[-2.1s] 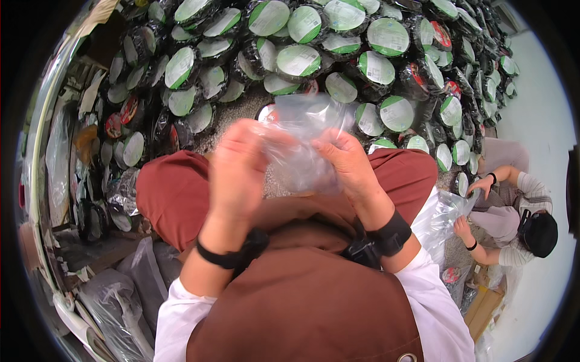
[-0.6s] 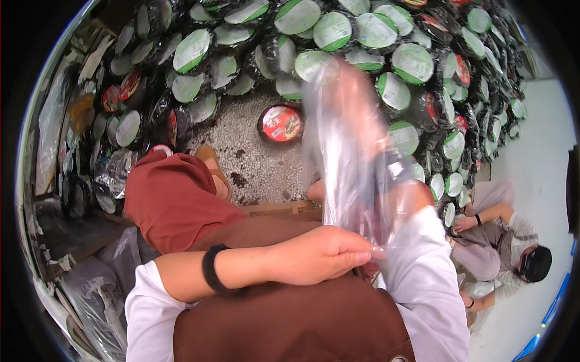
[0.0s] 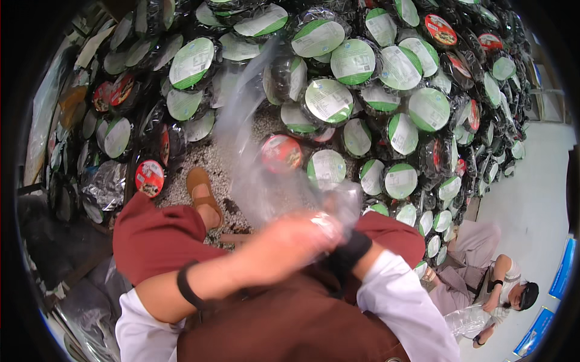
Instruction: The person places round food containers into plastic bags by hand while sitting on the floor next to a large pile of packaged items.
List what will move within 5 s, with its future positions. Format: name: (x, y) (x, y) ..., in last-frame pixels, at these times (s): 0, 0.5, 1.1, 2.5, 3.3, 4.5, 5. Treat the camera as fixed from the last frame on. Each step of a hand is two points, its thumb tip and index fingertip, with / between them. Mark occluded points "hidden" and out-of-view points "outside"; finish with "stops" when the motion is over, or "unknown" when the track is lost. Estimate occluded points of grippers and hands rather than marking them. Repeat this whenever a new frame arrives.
clear plastic bag: (272, 163) (274, 169) (269, 158) (275, 222) (284, 175) (276, 217) (282, 227)
green-label round seaweed pack: (353, 62) (353, 62) (337, 69) hidden hidden hidden hidden
green-label round seaweed pack: (356, 138) (356, 138) (356, 138) (356, 138) (332, 176) (282, 206) (288, 224)
green-label round seaweed pack: (326, 169) (326, 169) (326, 169) (326, 169) (326, 169) (280, 221) hidden
left hand: (313, 242)/(327, 230) (242, 154)/(267, 163) (237, 154)/(262, 160) (247, 188)/(278, 196) (245, 160)/(272, 181) (250, 177)/(251, 181) (270, 189)/(279, 191)
right hand: (284, 212)/(279, 203) (332, 112)/(328, 117) (337, 87)/(352, 80) (291, 231)/(288, 224) (334, 169)/(325, 157) (284, 246)/(283, 225) (259, 267)/(256, 254)

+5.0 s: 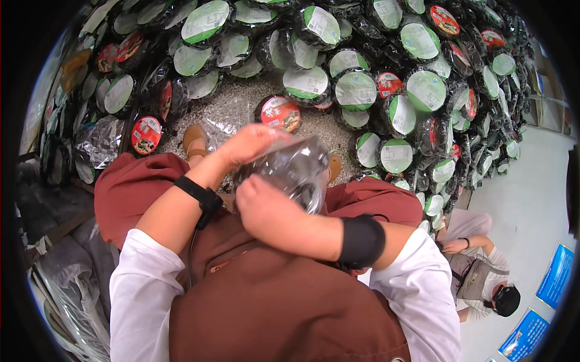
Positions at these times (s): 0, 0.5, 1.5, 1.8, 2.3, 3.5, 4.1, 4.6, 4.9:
clear plastic bag: (283, 172) (275, 171) (307, 130) (282, 153) (293, 154) (251, 190) (321, 215) (275, 194) (301, 184)
green-label round seaweed pack: (290, 167) (280, 167) (294, 105) (286, 138) (295, 143) (243, 214) hidden hidden hidden
green-label round seaweed pack: (355, 91) (355, 91) (355, 91) (353, 94) (422, 100) (292, 144) (293, 185) (274, 154) (294, 152)
green-label round seaweed pack: (426, 91) (426, 91) (426, 91) (426, 91) (429, 84) (277, 128) hidden hidden hidden
green-label round seaweed pack: hidden hidden hidden hidden hidden hidden (425, 146) (369, 129) (380, 191)
left hand: (275, 134)/(283, 140) (279, 134)/(286, 137) (217, 88)/(270, 110) (166, 127)/(195, 139) (193, 107)/(210, 126) (202, 109)/(242, 98) (187, 129)/(266, 104) (131, 87)/(183, 99) (225, 64)/(277, 109)
right hand: (256, 211)/(254, 197) (257, 216)/(253, 210) (381, 117)/(373, 99) (362, 100)/(359, 100) (433, 103)/(439, 101) (341, 175)/(340, 148) (399, 207)/(390, 190) (370, 127)/(380, 118) (388, 193)/(387, 189)

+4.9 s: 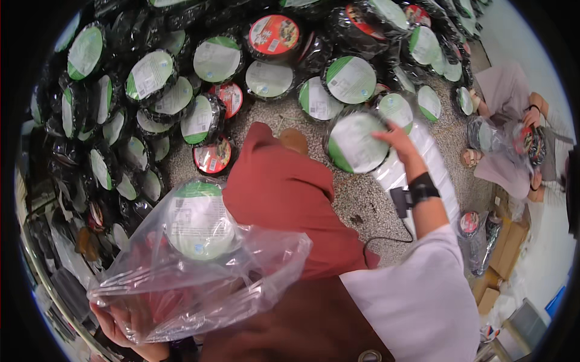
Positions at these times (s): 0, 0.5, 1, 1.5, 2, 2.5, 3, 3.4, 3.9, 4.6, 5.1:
clear plastic bag: (199, 267) (203, 261) (195, 297) (232, 326) (143, 289) (180, 290) (175, 276) (175, 281) (187, 289) (189, 291) (175, 280)
green-label round seaweed pack: (201, 220) (203, 254) (205, 296) hidden hidden hidden hidden hidden hidden hidden hidden
green-label round seaweed pack: (357, 142) (346, 143) outside (230, 335) (190, 326) (200, 294) (183, 295) (188, 286) (198, 264) (205, 295) (190, 267)
red-label round seaweed pack: (274, 35) (274, 35) (274, 35) (274, 35) (274, 35) (274, 35) (326, 93) (322, 83) (343, 133) (334, 95) (323, 141)
green-label round seaweed pack: (351, 80) (351, 80) (351, 80) (351, 80) (351, 80) (351, 80) (351, 80) (351, 80) (351, 80) (318, 92) (321, 109)
green-label round seaweed pack: (319, 98) (319, 98) (319, 98) (319, 98) (319, 98) (319, 98) (319, 98) (319, 98) (319, 98) (319, 98) (280, 73)
left hand: (91, 301)/(108, 306) (106, 327)/(100, 292) (107, 339)/(101, 319) outside unknown
right hand: (373, 132)/(374, 125) (364, 139)/(374, 131) outside (206, 316)/(210, 291) (219, 351)/(211, 340) (286, 47)/(287, 61) (345, 102)/(355, 91) (335, 91)/(342, 88) (352, 135)/(361, 115) (351, 92)/(351, 81) (349, 140)/(356, 125)

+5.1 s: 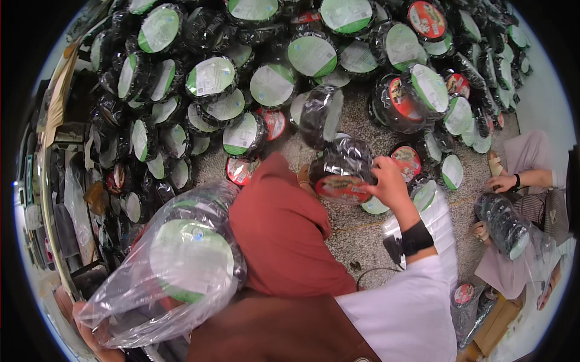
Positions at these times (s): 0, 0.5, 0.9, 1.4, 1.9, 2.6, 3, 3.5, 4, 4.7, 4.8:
clear plastic bag: (172, 267) (150, 307) (150, 307) (150, 307) (150, 307) (150, 307) (150, 307) (145, 306) (127, 358) (114, 349) (121, 352)
green-label round seaweed pack: (191, 260) (130, 333) (130, 333) (130, 333) (130, 333) (130, 333) (130, 333) (127, 333) outside outside outside
red-label round seaweed pack: (343, 184) outside outside outside outside (348, 169) (508, 208) (375, 168) (183, 248) outside outside
green-label round seaweed pack: (347, 156) outside outside outside outside (284, 158) (406, 155) (290, 165) (194, 209) (144, 342) (160, 329)
green-label round seaweed pack: (321, 116) (163, 249) (212, 252) (216, 232) (233, 197) (233, 238) (140, 143) hidden hidden hidden hidden
left hand: (77, 317)/(77, 298) (209, 320)/(84, 264) (198, 272)/(141, 237) (189, 244)/(151, 197) (190, 198)/(182, 159) (228, 256)/(175, 205) (105, 221)/(90, 170) (138, 276)/(127, 260) (102, 302)/(89, 288) (91, 324)/(116, 321) (103, 342)/(123, 332)
right hand: (366, 189)/(375, 177) (350, 349)/(360, 352) (299, 357)/(297, 357) outside outside (353, 184)/(327, 147) (414, 168)/(397, 146) (357, 194)/(331, 161) (316, 234)/(247, 192) outside/(178, 336) (201, 333)/(173, 296)

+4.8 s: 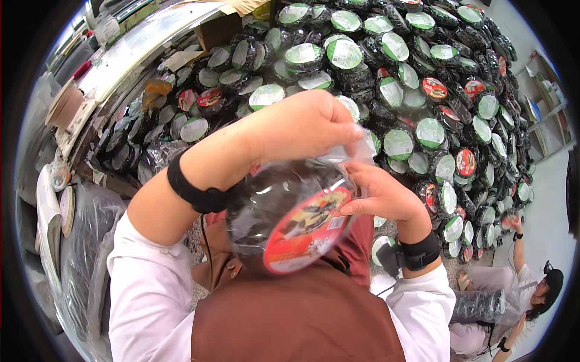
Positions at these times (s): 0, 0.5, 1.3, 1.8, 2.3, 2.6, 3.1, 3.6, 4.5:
clear plastic bag: (349, 154) (298, 168) (307, 184) (305, 156) (308, 161) (314, 186) (327, 190) (319, 202) (289, 211)
red-label round seaweed pack: (304, 226) (364, 162) (285, 171) (305, 148) (304, 175) (300, 187) (318, 198) (323, 206) (301, 201)
green-label round seaweed pack: (276, 199) (368, 121) (317, 187) hidden hidden hidden hidden hidden hidden
left hand: (362, 133)/(354, 152) (310, 66)/(306, 86) (315, 58)/(324, 79) (227, 70)/(259, 86) (174, 69)/(207, 84) (263, 180)/(280, 128) (279, 140)/(296, 149) (335, 164)/(331, 205) (338, 202)/(349, 192)
right hand: (345, 215)/(341, 181) (409, 186)/(426, 181) (334, 137)/(325, 139) (370, 192)/(385, 175) (454, 206)/(463, 203) (435, 223)/(446, 218) (378, 166)/(357, 145) (378, 196)/(372, 209) (305, 187)/(292, 163)

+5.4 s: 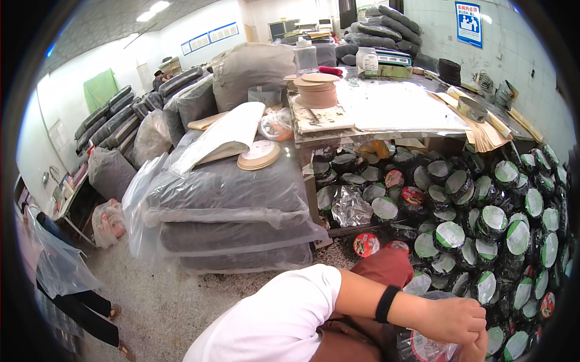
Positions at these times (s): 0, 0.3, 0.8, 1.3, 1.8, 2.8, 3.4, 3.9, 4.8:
clear plastic bag: (430, 335) (432, 333) (435, 321) (422, 333) (422, 343) (431, 340) hidden outside hidden
red-label round seaweed pack: (433, 344) (443, 339) (438, 323) (429, 338) (429, 343) (439, 352) outside outside outside
left hand: (458, 343)/(462, 336) (441, 331)/(441, 322) (451, 339)/(450, 334) (449, 327)/(449, 322) (452, 326)/(455, 320) (473, 244)/(478, 240) (458, 304)/(457, 305) (428, 279)/(428, 278) (378, 303)/(377, 302)
right hand: (468, 331)/(465, 323) (478, 327)/(484, 320) (457, 336)/(459, 337) (448, 336)/(444, 335) (457, 322)/(457, 316) (467, 346)/(472, 337) unknown

